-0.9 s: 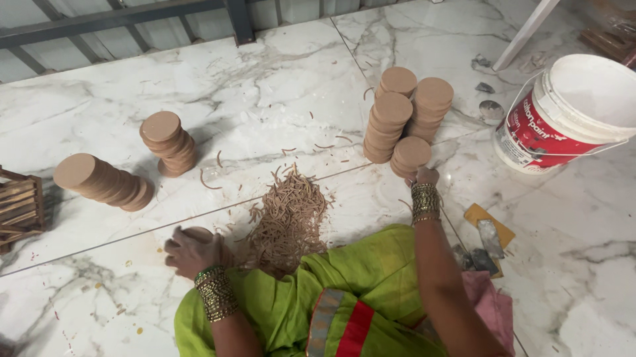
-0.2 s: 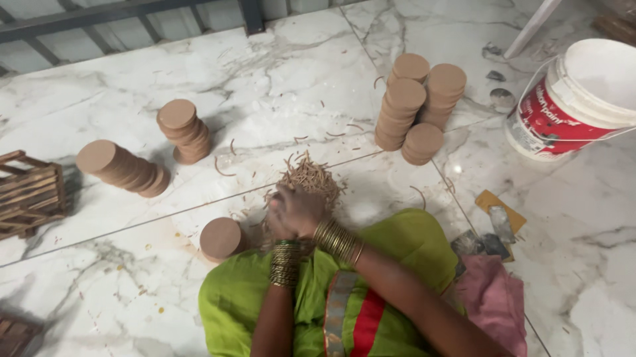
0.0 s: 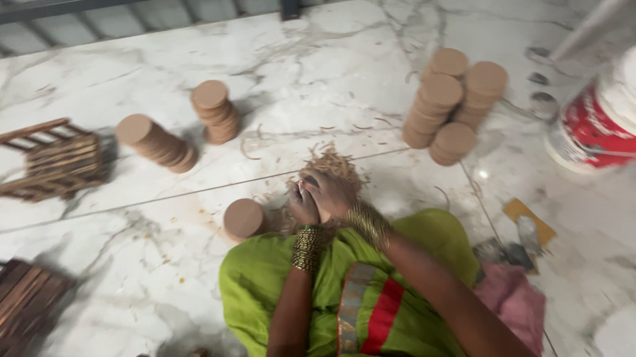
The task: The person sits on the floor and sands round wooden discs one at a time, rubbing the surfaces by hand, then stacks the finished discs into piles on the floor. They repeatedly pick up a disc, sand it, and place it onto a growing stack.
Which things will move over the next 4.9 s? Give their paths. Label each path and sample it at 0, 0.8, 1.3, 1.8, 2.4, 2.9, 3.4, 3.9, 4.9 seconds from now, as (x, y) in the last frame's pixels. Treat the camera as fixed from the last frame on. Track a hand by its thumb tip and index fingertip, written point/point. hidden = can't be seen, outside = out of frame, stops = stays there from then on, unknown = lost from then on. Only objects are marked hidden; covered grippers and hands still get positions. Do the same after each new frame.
round brown wooden disc: (317, 199) (307, 186) (290, 200) (414, 162) (462, 132) stops
round brown wooden disc: (243, 216) (243, 216) (243, 216) (243, 216) (248, 202) (298, 207) (311, 188) (325, 192) (374, 177)
left hand: (303, 184)/(307, 180) (294, 181)/(310, 180) (299, 185)/(308, 187) (284, 189)/(270, 179) (270, 199)/(232, 188) (311, 186)/(297, 179) (299, 178)/(308, 180) (301, 178)/(310, 181) (274, 190)/(258, 185)
right hand: (302, 188)/(302, 171) (312, 192)/(312, 173) (300, 213)/(301, 190) (423, 166)/(429, 158) (454, 151)/(457, 148) (294, 205)/(298, 181) (316, 185)/(314, 166) (328, 173)/(324, 160) (381, 181)/(381, 167)

